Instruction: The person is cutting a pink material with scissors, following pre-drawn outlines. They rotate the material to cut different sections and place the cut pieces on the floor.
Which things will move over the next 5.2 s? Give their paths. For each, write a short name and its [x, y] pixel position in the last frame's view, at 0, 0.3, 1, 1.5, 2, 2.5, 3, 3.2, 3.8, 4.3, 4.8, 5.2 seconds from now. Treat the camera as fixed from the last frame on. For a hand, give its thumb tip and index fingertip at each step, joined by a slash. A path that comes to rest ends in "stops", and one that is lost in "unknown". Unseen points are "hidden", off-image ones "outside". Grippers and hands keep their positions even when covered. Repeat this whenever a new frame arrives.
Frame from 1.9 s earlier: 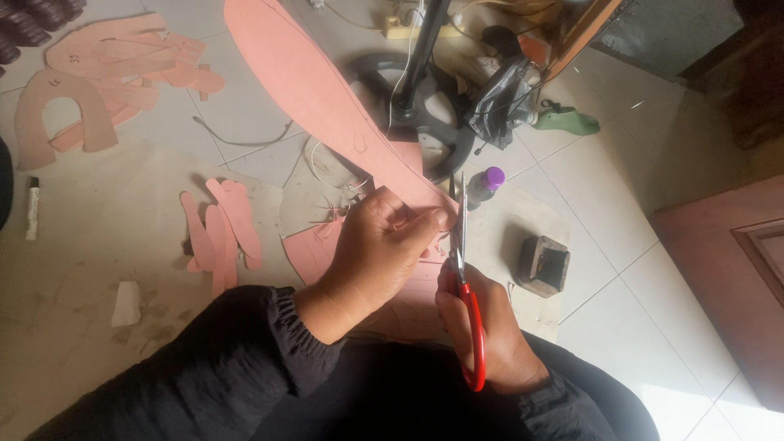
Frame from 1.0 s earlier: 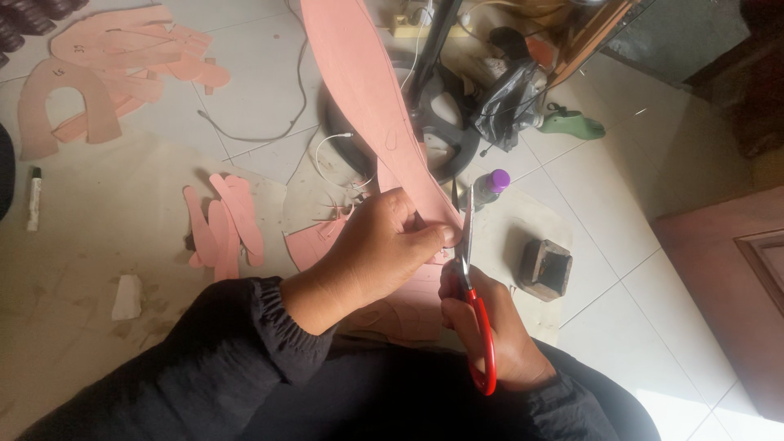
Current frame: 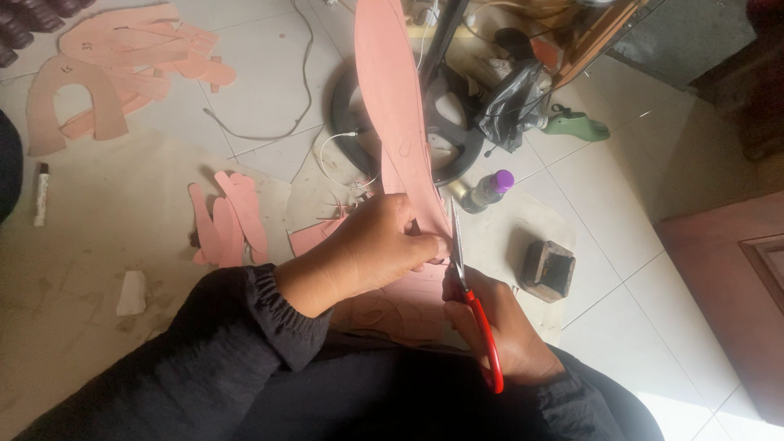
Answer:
red-handled scissors: [467, 288] [464, 288] [461, 285] [469, 290] [462, 286] [461, 287] [462, 289] [461, 288] [469, 295] [471, 297] [472, 304] [477, 306]
long curved pink strip: [398, 126] [397, 131] [392, 135] [414, 147] [412, 146] [407, 150] [419, 166] [418, 169] [413, 176] [421, 184] [421, 193] [425, 197]
left hand: [442, 246]/[435, 245] [438, 247]/[430, 249] [424, 214]/[426, 222] [437, 234]/[433, 236] [433, 229]/[411, 243] [430, 231]/[428, 240] [441, 245]/[434, 248] [439, 244]/[435, 247] [431, 217]/[427, 224] [436, 225]/[423, 232] [433, 230]/[438, 236] [439, 235]/[439, 242]
right hand: [451, 309]/[454, 305] [450, 311]/[457, 314] [451, 302]/[461, 314] [447, 308]/[450, 295] [448, 307]/[453, 314] [445, 304]/[452, 315] [449, 307]/[453, 318] [451, 304]/[457, 321] [450, 309]/[461, 325] [452, 310]/[460, 328] [445, 305]/[455, 318] [452, 310]/[461, 322]

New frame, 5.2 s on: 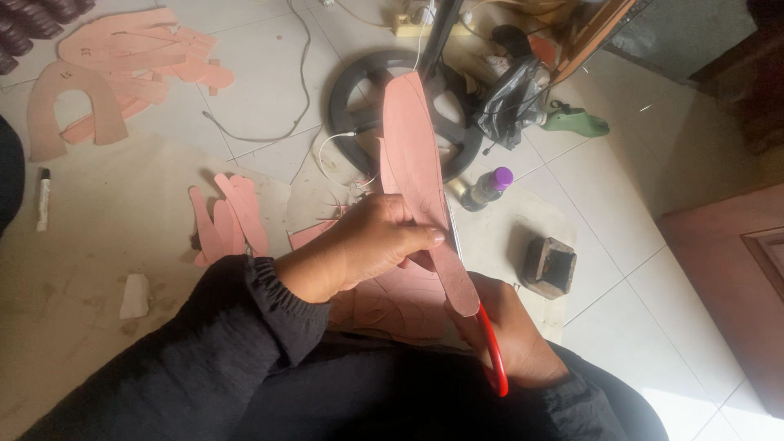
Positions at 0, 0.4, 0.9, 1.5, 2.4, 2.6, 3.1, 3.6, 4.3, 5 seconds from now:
long curved pink strip: [424, 196] [419, 196] [429, 215] [424, 207] [430, 216] [431, 217] [441, 241] [439, 240] [455, 261] [448, 255]
left hand: [438, 234]/[439, 241] [435, 232]/[435, 235] [430, 225]/[432, 228] [429, 218]/[433, 222] [439, 227]/[442, 228] [436, 226]/[442, 225] [436, 223]/[440, 222] [437, 219]/[435, 224] [449, 239]/[454, 247] [441, 233]/[442, 239]

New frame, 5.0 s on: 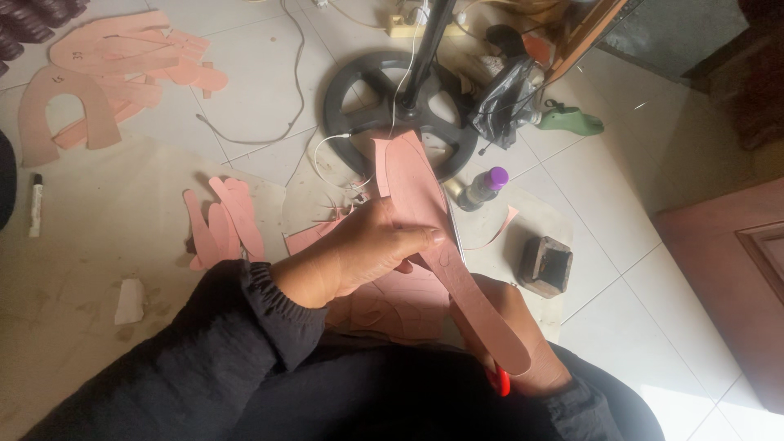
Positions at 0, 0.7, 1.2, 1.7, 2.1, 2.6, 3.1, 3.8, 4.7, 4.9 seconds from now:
long curved pink strip: [443, 255] [449, 271] [448, 276] [458, 286] [450, 286] [445, 305] [445, 302] [442, 302] [444, 320] [443, 317]
left hand: [437, 234]/[437, 239] [438, 224]/[426, 230] [438, 232]/[429, 236] [447, 237]/[448, 228] [440, 234]/[442, 228] [441, 230]/[437, 232] [445, 227]/[453, 226] [438, 221]/[442, 218] [448, 244]/[448, 242] [447, 240]/[444, 239]
right hand: [457, 313]/[463, 321] [458, 325]/[463, 321] [448, 309]/[456, 314] [455, 291]/[457, 305] [450, 308]/[461, 310] [449, 307]/[439, 285] [445, 314]/[441, 295] [455, 299]/[450, 301] [454, 309]/[446, 300] [450, 298]/[446, 299]

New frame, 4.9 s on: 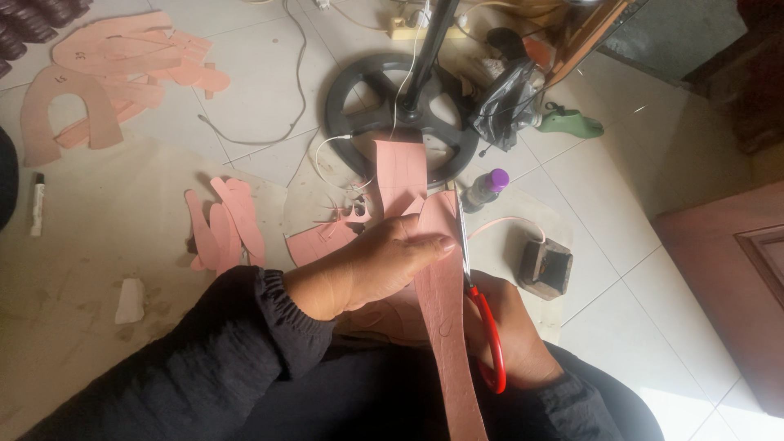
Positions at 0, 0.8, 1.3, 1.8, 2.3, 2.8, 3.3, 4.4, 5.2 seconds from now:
red-handled scissors: [472, 287] [479, 289] [476, 284] [481, 291] [479, 293] [485, 293] [482, 303] stops
long curved pink strip: [443, 318] [444, 336] [434, 328] [422, 344] [403, 344] [362, 340] [349, 335] [348, 336] [333, 333]
left hand: [449, 242]/[445, 241] [457, 260]/[439, 248] [449, 228]/[462, 229] [462, 238]/[467, 246] [458, 237]/[466, 242] [450, 260]/[461, 264] [446, 260]/[456, 274] [446, 260]/[459, 270] [434, 268]/[440, 283]
right hand: [451, 299]/[447, 300] [465, 308]/[461, 316] [464, 299]/[459, 308] [458, 307]/[448, 302] [460, 308]/[455, 310] [468, 303]/[475, 315] [463, 327]/[460, 320] [453, 320]/[461, 315] [469, 318]/[482, 320]

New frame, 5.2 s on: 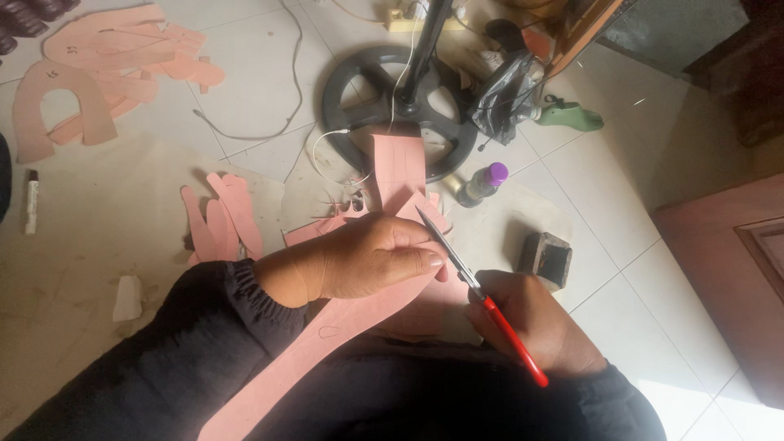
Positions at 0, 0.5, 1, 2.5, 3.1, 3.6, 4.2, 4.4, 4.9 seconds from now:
red-handled scissors: [481, 295] [550, 258] [507, 261] [550, 276] [561, 247] [570, 245] [572, 232] [521, 251] [547, 247]
long curved pink strip: [331, 330] [352, 233] [225, 228] [207, 253] stops
pink sheet with drawn outlines: hidden [409, 234] [409, 234] [478, 253] [542, 189] [495, 197] [529, 150] [463, 105] [496, 137]
left hand: [432, 263]/[439, 278] [334, 157]/[345, 153] [187, 185]/[124, 154] [442, 271]/[441, 263] [475, 238]/[470, 235] [447, 213]/[442, 200] [466, 188]/[465, 166] [423, 180]/[425, 149] [448, 218]/[456, 197]
right hand: [469, 313]/[481, 315] [521, 263]/[518, 265] [488, 266]/[508, 267] [528, 288]/[555, 296] [532, 259]/[555, 268] [543, 254]/[577, 275] [538, 242]/[559, 251] [490, 258]/[501, 255] [508, 244]/[488, 233]

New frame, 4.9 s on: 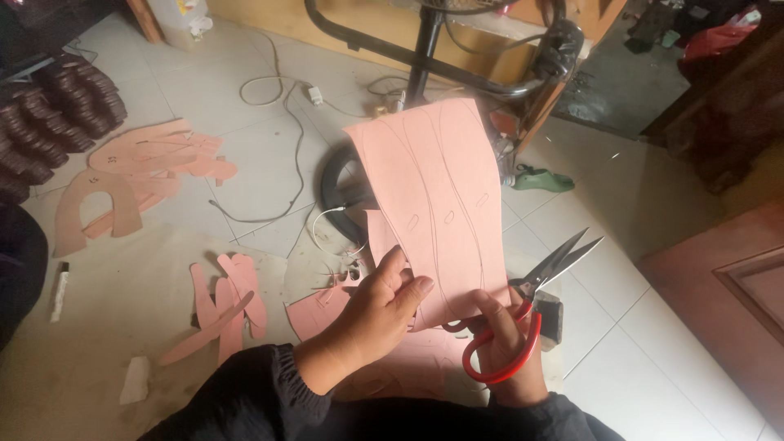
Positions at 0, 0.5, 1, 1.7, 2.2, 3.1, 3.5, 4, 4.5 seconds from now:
red-handled scissors: [523, 300] [512, 316] [497, 319] [541, 306] [453, 340] [455, 339] [459, 335] [466, 340] [467, 343]
pink sheet with drawn outlines: [435, 214] [409, 222] [384, 200] [452, 199] [387, 189] [371, 209] [360, 210] [352, 208] [351, 209]
left hand: [428, 279]/[434, 260] [434, 307]/[448, 293] [411, 274]/[423, 285] [423, 298]/[431, 299] [423, 283]/[426, 282] [425, 286]/[417, 295] [432, 283]/[413, 297] [424, 287]/[409, 297] [423, 294]/[424, 286]
right hand: [487, 300]/[469, 291] [468, 316]/[453, 312] [461, 323]/[460, 310] [498, 301]/[490, 293] [423, 354]/[429, 329] [435, 356]/[437, 340] [443, 353]/[446, 356] [452, 353]/[459, 360] [458, 356]/[467, 368]

